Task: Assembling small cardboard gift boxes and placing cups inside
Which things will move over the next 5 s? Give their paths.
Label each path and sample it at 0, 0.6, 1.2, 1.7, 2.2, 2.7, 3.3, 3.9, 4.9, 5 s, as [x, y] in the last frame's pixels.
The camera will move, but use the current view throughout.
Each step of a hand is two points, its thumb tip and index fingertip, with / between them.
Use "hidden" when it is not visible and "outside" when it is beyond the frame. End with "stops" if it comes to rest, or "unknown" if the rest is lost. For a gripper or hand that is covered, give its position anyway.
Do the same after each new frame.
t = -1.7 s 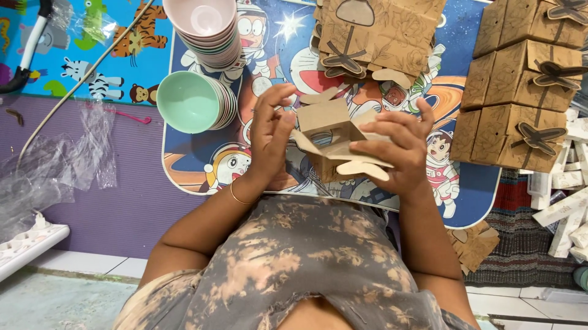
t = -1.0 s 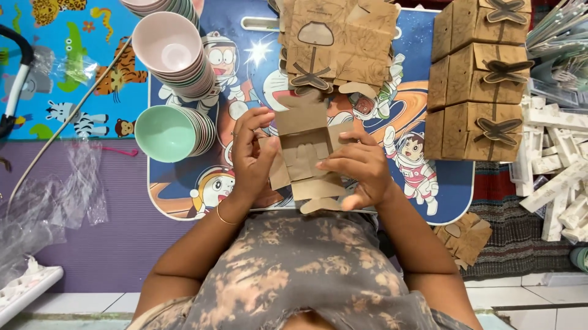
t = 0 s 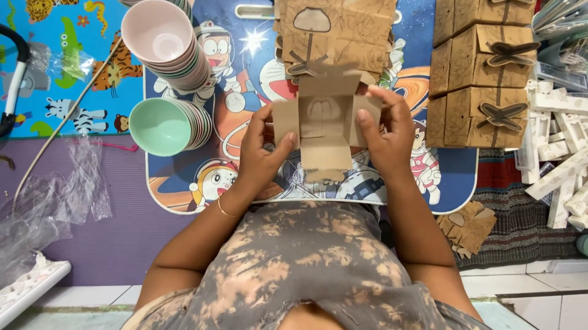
brown cardboard gift box: [325, 121] [313, 117] [318, 125] [316, 119] [324, 114] [321, 114] [325, 95] [326, 100] [321, 105] [321, 105]
small pink cup: [157, 32] [157, 32] [157, 32] [157, 32] [157, 32] [157, 32] [161, 43] [140, 33] [304, 139] [303, 140]
left hand: [292, 136]/[275, 103] [285, 131]/[282, 121] [299, 137]/[284, 151] [302, 152]/[296, 147] [309, 149]/[309, 140] [295, 149]/[291, 133] [296, 148]/[297, 141] [295, 147]/[297, 140] [311, 165]/[290, 117] [311, 166]/[290, 119]
right hand: [364, 110]/[372, 89] [343, 122]/[349, 119] [338, 132]/[355, 151] [340, 140]/[349, 140] [325, 142]/[327, 139] [329, 137]/[331, 124] [194, 71]/[168, 63] [160, 71]/[161, 64] [305, 167]/[307, 159] [306, 168]/[307, 159]

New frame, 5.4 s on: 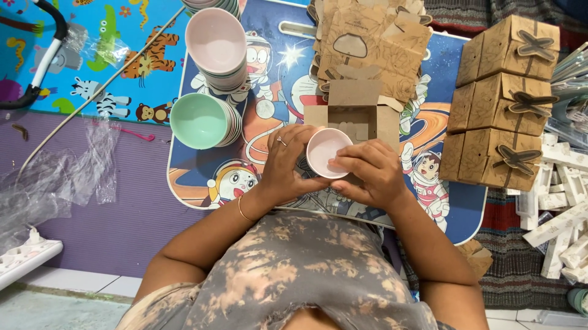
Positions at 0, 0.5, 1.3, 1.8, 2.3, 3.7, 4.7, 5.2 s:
brown cardboard gift box: [353, 121] [353, 121] [350, 133] [349, 134] [353, 127] stops
small pink cup: [329, 153] [349, 134] [368, 114] [366, 115] [321, 165] [321, 169] [435, 138] [420, 140]
left hand: [333, 180]/[319, 132] [332, 164]/[323, 128] [323, 155]/[327, 144] [323, 155]/[327, 145] [325, 178]/[330, 136] [326, 205]/[317, 151] [321, 159]/[314, 160] [320, 153]/[317, 153]
right hand: [331, 184]/[334, 163] [355, 160]/[355, 152] [373, 139]/[371, 132] [370, 140]/[368, 134] [317, 189]/[319, 169] [321, 186]/[321, 169] [419, 145]/[436, 151] [401, 156]/[408, 152]

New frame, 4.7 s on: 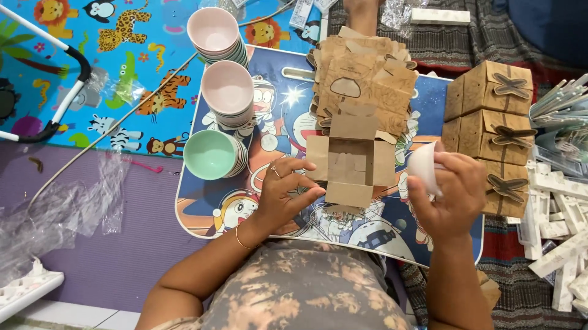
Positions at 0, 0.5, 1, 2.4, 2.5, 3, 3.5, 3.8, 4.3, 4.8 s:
small pink cup: [425, 170] [414, 170] [404, 164] [346, 167] [346, 167] [343, 167] [342, 167] [342, 167] [345, 167] [345, 174]
left hand: [322, 189]/[315, 190] [320, 184]/[318, 183] [322, 182]/[318, 183] [315, 177]/[313, 154] [317, 178]/[315, 156] [316, 176]/[317, 157] [315, 174]/[315, 156] [316, 176]/[316, 158] [321, 178]/[323, 166] [320, 179]/[323, 167]
right hand: [412, 176]/[428, 181] [397, 186]/[403, 182] [382, 183]/[391, 170] [333, 190]/[335, 179] [332, 192]/[335, 181] [340, 188]/[339, 182] [355, 180]/[353, 178] [348, 183]/[347, 179] [337, 191]/[337, 182] [336, 193]/[339, 189]

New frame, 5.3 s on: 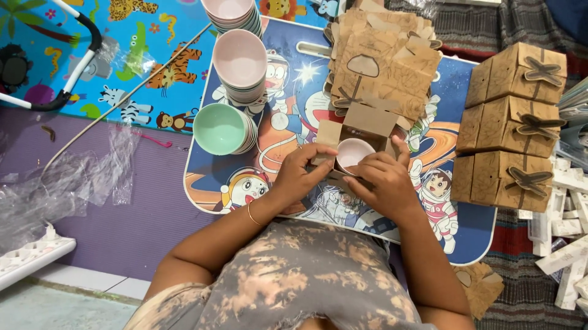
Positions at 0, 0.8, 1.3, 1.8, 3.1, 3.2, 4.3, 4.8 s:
brown cardboard gift box: [360, 152] [367, 153] [363, 157] [361, 156] [356, 161] stops
left hand: [332, 163]/[337, 152] [333, 164]/[339, 159] [333, 165]/[338, 158] [331, 168]/[339, 160] [316, 160]/[317, 127] [308, 158]/[316, 130] [344, 194]/[353, 153] [351, 195]/[356, 166]
right hand: [346, 177]/[349, 171] [353, 168]/[355, 160] [349, 171]/[353, 170] [340, 178]/[349, 166] [395, 144]/[405, 133] [392, 146]/[405, 135] [380, 153]/[383, 137] [376, 158]/[379, 137]

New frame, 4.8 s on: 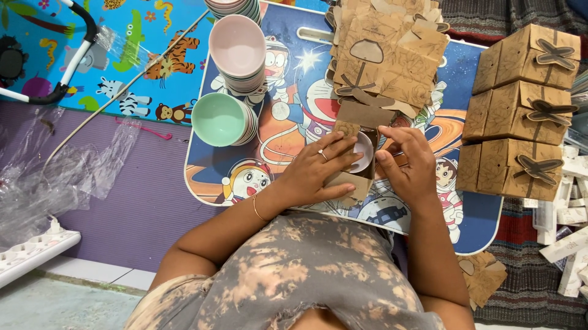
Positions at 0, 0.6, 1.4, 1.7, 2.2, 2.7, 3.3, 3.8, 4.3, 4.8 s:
brown cardboard gift box: [356, 153] [355, 140] [356, 144] [357, 145] [357, 142] [357, 139] [358, 136] [360, 135] [364, 135] [364, 139]
left hand: [353, 188]/[358, 157] [329, 165]/[350, 153] [346, 172]/[346, 164] [346, 167]/[340, 163] [348, 171]/[351, 153] [348, 170]/[351, 155] [332, 161]/[344, 150] [324, 155]/[342, 152] [341, 166]/[350, 159] [346, 172]/[348, 161]
right hand: [380, 149]/[382, 128] [379, 153]/[374, 144] [375, 155]/[367, 148] [378, 154]/[373, 136] [362, 159]/[370, 136] [365, 158]/[364, 146] [369, 153]/[369, 144] [373, 147]/[372, 143] [376, 143]/[376, 137] [374, 146]/[377, 145]

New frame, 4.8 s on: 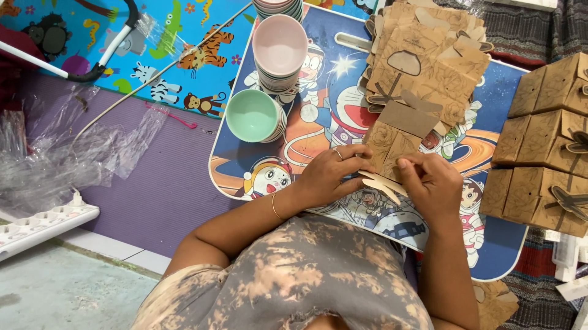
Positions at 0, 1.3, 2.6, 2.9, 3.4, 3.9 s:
brown cardboard gift box: [391, 150] [386, 162] [385, 162] [385, 163] [384, 162] [376, 169]
left hand: [370, 181]/[373, 171] [369, 177]/[371, 155] [370, 177]/[371, 155] [370, 177]/[371, 156] [371, 177]/[371, 156] [371, 179]/[374, 160]
right hand: [400, 159]/[404, 158] [414, 154]/[431, 135] [413, 155]/[425, 138] [413, 155]/[424, 137] [412, 153]/[423, 137] [409, 156]/[414, 146]

